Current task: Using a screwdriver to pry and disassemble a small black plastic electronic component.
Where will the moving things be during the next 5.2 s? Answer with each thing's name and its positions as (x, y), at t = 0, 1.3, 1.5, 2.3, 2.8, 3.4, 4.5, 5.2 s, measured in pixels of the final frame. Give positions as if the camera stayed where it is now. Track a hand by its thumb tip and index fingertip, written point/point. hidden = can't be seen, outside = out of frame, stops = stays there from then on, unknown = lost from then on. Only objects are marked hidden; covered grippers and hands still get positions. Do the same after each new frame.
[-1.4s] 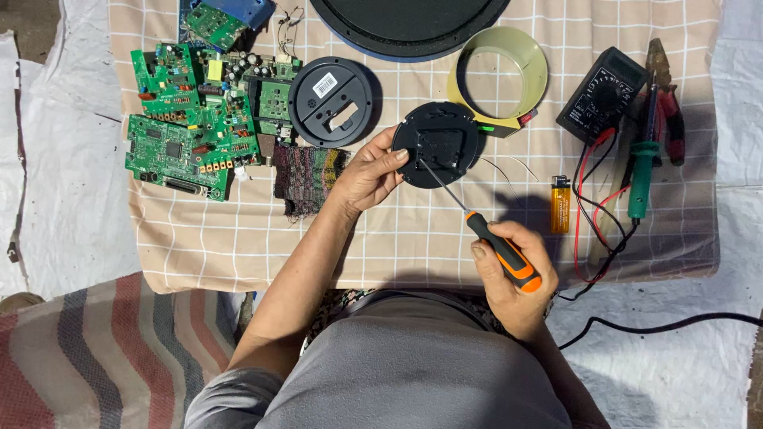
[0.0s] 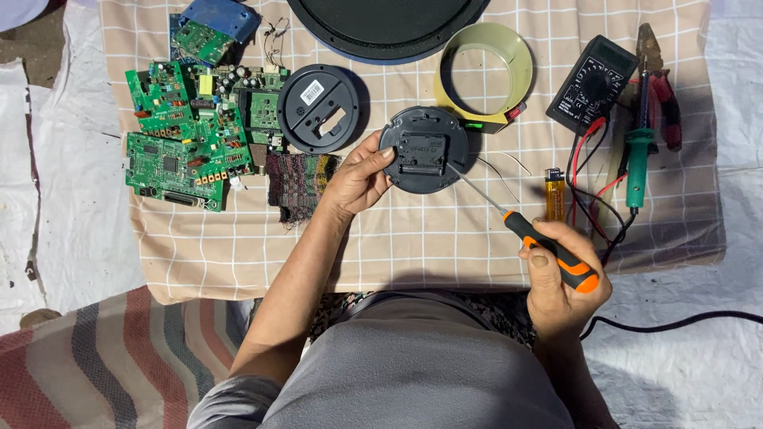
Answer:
orange and black screwdriver: (528, 231) (474, 217) (471, 214) (468, 213) (466, 178) (458, 145) (457, 93) (449, 109)
right hand: (538, 251)/(544, 228) (474, 234)/(493, 212) (469, 229)/(489, 209) (462, 227)/(483, 208) (464, 189)/(504, 168) (468, 158)/(499, 124) (494, 59)/(509, 18) (454, 107)/(481, 83)

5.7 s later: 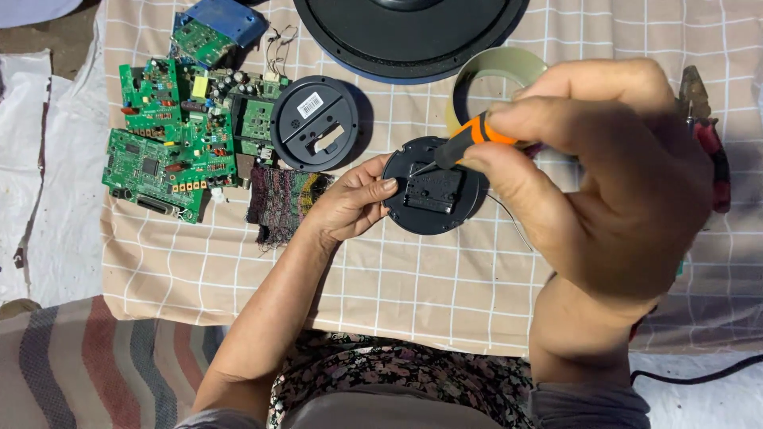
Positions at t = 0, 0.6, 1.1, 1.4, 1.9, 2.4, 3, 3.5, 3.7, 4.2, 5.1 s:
orange and black screwdriver: (453, 150) (443, 146) (434, 159) (437, 148) (443, 148) (448, 143) (444, 149) (447, 142) (445, 149) stops
right hand: (461, 139)/(503, 126) (485, 126)/(502, 91) (439, 130)/(483, 107) (446, 126)/(489, 91) (467, 120)/(498, 97) (488, 104)/(514, 79) (472, 119)/(506, 79) (490, 106)/(511, 79) (475, 108)/(495, 90) (482, 117)/(505, 87) (471, 116)/(498, 93)

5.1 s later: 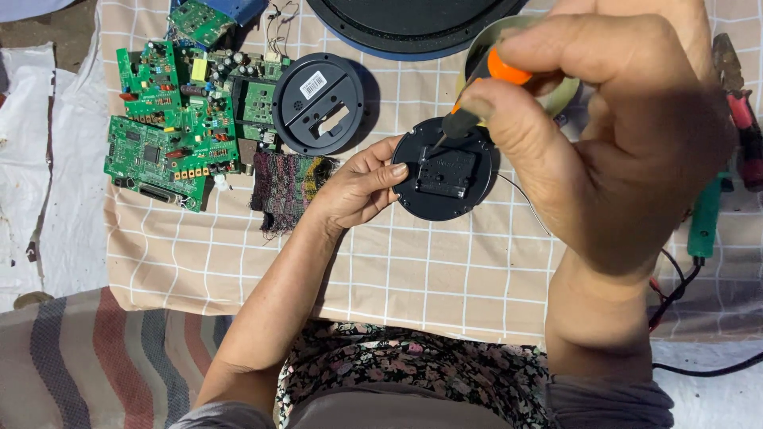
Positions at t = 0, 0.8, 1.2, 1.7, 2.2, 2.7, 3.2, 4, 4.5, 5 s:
right hand: (491, 79)/(523, 47) (475, 87)/(516, 47) (479, 90)/(528, 58) (504, 74)/(529, 31) (462, 83)/(523, 56) (496, 99)/(523, 37) (474, 84)/(515, 40) (450, 94)/(511, 47) (491, 108)/(516, 23) (480, 93)/(522, 27)

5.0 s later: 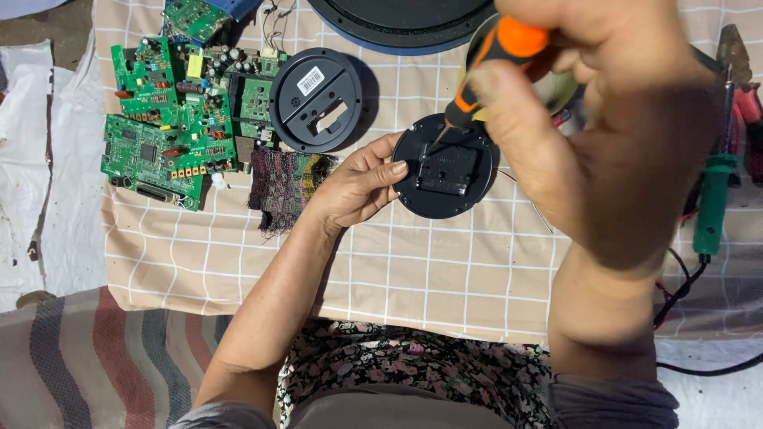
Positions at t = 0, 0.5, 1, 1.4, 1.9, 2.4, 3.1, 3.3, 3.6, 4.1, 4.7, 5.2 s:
orange and black screwdriver: (465, 104) (462, 111) (471, 107) (467, 104) (459, 105) (459, 120) (459, 110) (468, 112) (469, 114) (464, 107) (467, 114) (471, 102)
right hand: (483, 87)/(527, 16) (467, 77)/(498, 30) (505, 105)/(526, 8) (497, 90)/(519, 4) (465, 78)/(499, 5) (457, 97)/(495, 23) (481, 90)/(526, 26) (498, 90)/(532, 18) (491, 75)/(516, 20) (473, 83)/(515, 11) (497, 89)/(538, 17) (506, 76)/(543, 3)

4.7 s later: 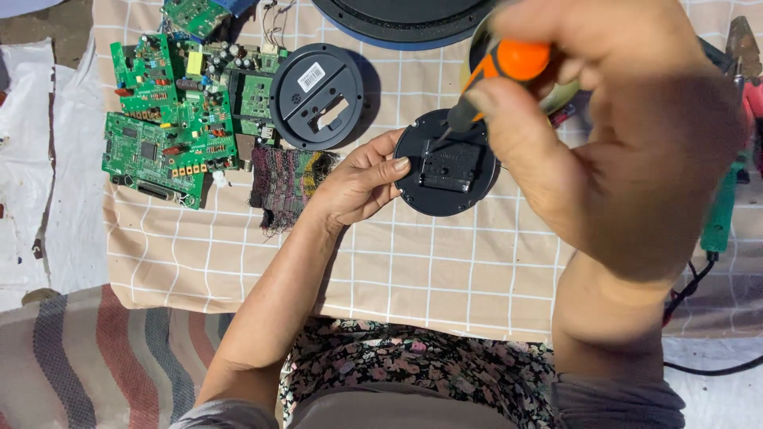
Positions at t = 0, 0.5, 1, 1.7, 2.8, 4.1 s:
orange and black screwdriver: (466, 111) (471, 99) (460, 112) (464, 101) (473, 97) (465, 95)
right hand: (497, 85)/(539, 10) (506, 72)/outside (459, 77)/(503, 26) (456, 63)/outside (502, 58)/outside (494, 41)/outside

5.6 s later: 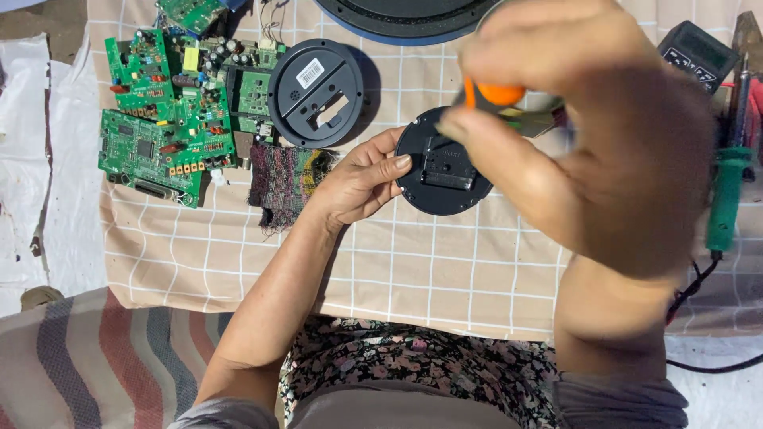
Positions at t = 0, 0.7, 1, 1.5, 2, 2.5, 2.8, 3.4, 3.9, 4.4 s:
orange and black screwdriver: (466, 100) (474, 87) (474, 87) (460, 100) (475, 95) (480, 95) (475, 95) (476, 97) (466, 104) (475, 95)
right hand: (448, 120)/(487, 63) (496, 49)/outside (493, 83)/(507, 2) (489, 83)/(505, 9) (496, 71)/outside (512, 63)/outside (517, 72)/(548, 14) (475, 128)/(505, 41) (470, 125)/(501, 47) (472, 96)/(505, 17)

